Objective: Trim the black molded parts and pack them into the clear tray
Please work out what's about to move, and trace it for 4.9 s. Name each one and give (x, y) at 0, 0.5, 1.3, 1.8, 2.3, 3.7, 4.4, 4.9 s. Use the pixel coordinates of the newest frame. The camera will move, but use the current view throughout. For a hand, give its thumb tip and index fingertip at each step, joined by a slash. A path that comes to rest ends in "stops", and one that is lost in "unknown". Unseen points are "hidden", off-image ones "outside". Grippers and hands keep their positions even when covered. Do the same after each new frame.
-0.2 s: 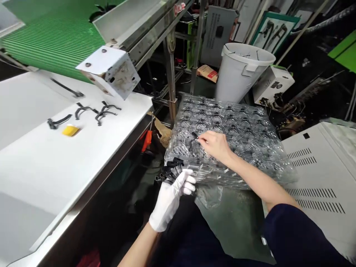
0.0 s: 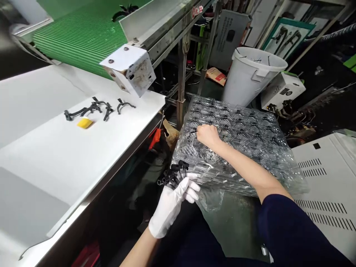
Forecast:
bunch of black molded parts: (174, 174) (170, 172) (183, 167) (190, 165) (197, 169) (226, 175) (232, 181) hidden
black molded clip: hidden hidden hidden (213, 150) (228, 141) (233, 139) stops
black molded clip: hidden hidden hidden hidden hidden (247, 154) (267, 152) hidden
left hand: (191, 178)/(195, 177) (184, 178)/(193, 179) (202, 173)/(209, 175) (212, 170)/(217, 172) (217, 177)/(224, 180) (248, 188)/(254, 192) (258, 195)/(264, 207) (265, 203)/(280, 215)
right hand: (201, 131)/(200, 131) (193, 134)/(195, 131) (214, 139)/(216, 141) (220, 149)/(220, 154) (228, 145)/(232, 144) (258, 154)/(253, 154) (273, 151)/(272, 151) (279, 154)/(272, 155)

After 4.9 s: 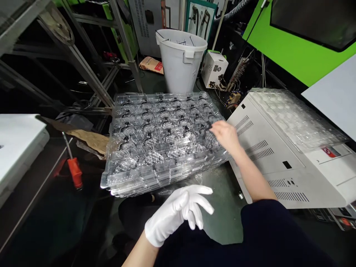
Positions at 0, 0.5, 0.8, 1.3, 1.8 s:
left hand: (189, 196)/(212, 191) (173, 214)/(198, 208) outside/(162, 245) unknown
right hand: (211, 130)/(208, 132) (218, 126)/(219, 124) unknown

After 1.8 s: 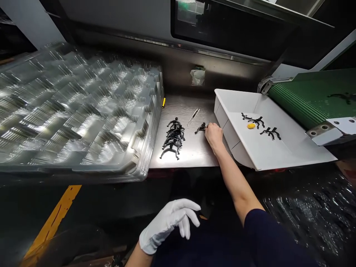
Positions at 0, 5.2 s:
left hand: (186, 209)/(199, 209) (188, 191)/(190, 192)
right hand: (208, 128)/(208, 128) (205, 196)/(206, 193)

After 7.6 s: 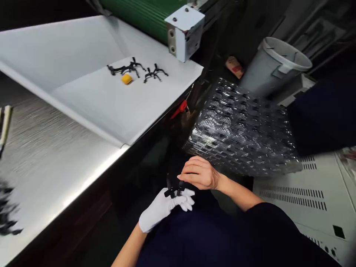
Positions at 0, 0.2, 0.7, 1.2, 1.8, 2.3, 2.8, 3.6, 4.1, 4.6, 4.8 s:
black molded clip: (181, 186) (203, 144) (209, 121) (208, 119) (208, 119) hidden hidden hidden hidden hidden hidden
black molded clip: (169, 188) (181, 169) (197, 159) (221, 132) (228, 127) hidden hidden hidden hidden hidden hidden
cream utility knife: (4, 128) (4, 128) (4, 128) (4, 128) (4, 128) (4, 128) (3, 124) (0, 154) (54, 186) (104, 215) (123, 226)
left hand: (187, 194)/(193, 193) (198, 174)/(200, 170) (210, 163)/(217, 167) (216, 150)/(229, 160) (212, 157)/(221, 164) (159, 206)/(180, 197) outside outside unknown
right hand: (184, 180)/(179, 179) (211, 141)/(207, 139) (217, 121)/(216, 120) (227, 134)/(223, 131) (231, 129)/(234, 130) (153, 185)/(138, 193) outside outside unknown

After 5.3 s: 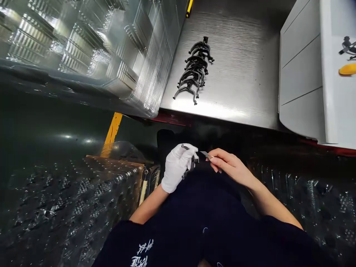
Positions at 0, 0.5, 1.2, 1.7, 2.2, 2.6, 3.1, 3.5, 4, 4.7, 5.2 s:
cream utility knife: (208, 156) (212, 171) (205, 163) (219, 164) (220, 165) (218, 165) stops
black molded clip: (190, 158) (186, 159) (188, 163) (190, 168) (191, 169) (190, 170) (189, 171) (188, 171) stops
left hand: (194, 147)/(196, 150) (188, 146)/(190, 149) (191, 152)/(192, 155) (192, 156)/(194, 159) (192, 157)/(195, 160) (191, 158)/(194, 160) stops
right hand: (210, 158)/(206, 161) (207, 168)/(199, 161) (206, 163)/(201, 166) (194, 172)/(209, 171) (195, 173)/(209, 171) (195, 171)/(208, 170) (194, 170)/(208, 170) (193, 172)/(208, 171) (194, 171)/(208, 170) (195, 170)/(208, 171) (193, 172)/(209, 172)

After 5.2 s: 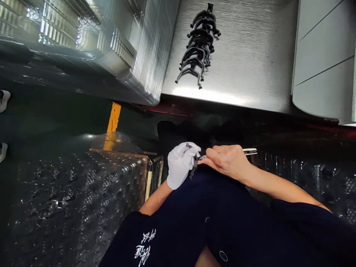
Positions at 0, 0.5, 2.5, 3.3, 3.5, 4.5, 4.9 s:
cream utility knife: (228, 154) (218, 158) (204, 132) (262, 35) (204, 44) (198, 142) (207, 150)
black molded clip: (195, 161) (190, 156) (177, 160) (250, 54) (260, 55) stops
black molded clip: (190, 72) (190, 72) (190, 72) (190, 72) (190, 72) (186, 153) (189, 157)
left hand: (195, 146)/(199, 149) (189, 143)/(193, 146) (163, 157)/(172, 150) (173, 132)/(171, 119) (178, 133)/(175, 118) (179, 139)/(184, 144) (184, 143)/(188, 149)
right hand: (200, 160)/(215, 159) (216, 153)/(210, 153) (160, 158)/(164, 150) (249, 46)/(265, 51) (199, 48)/(209, 56) (199, 146)/(192, 147) (192, 159)/(207, 156)

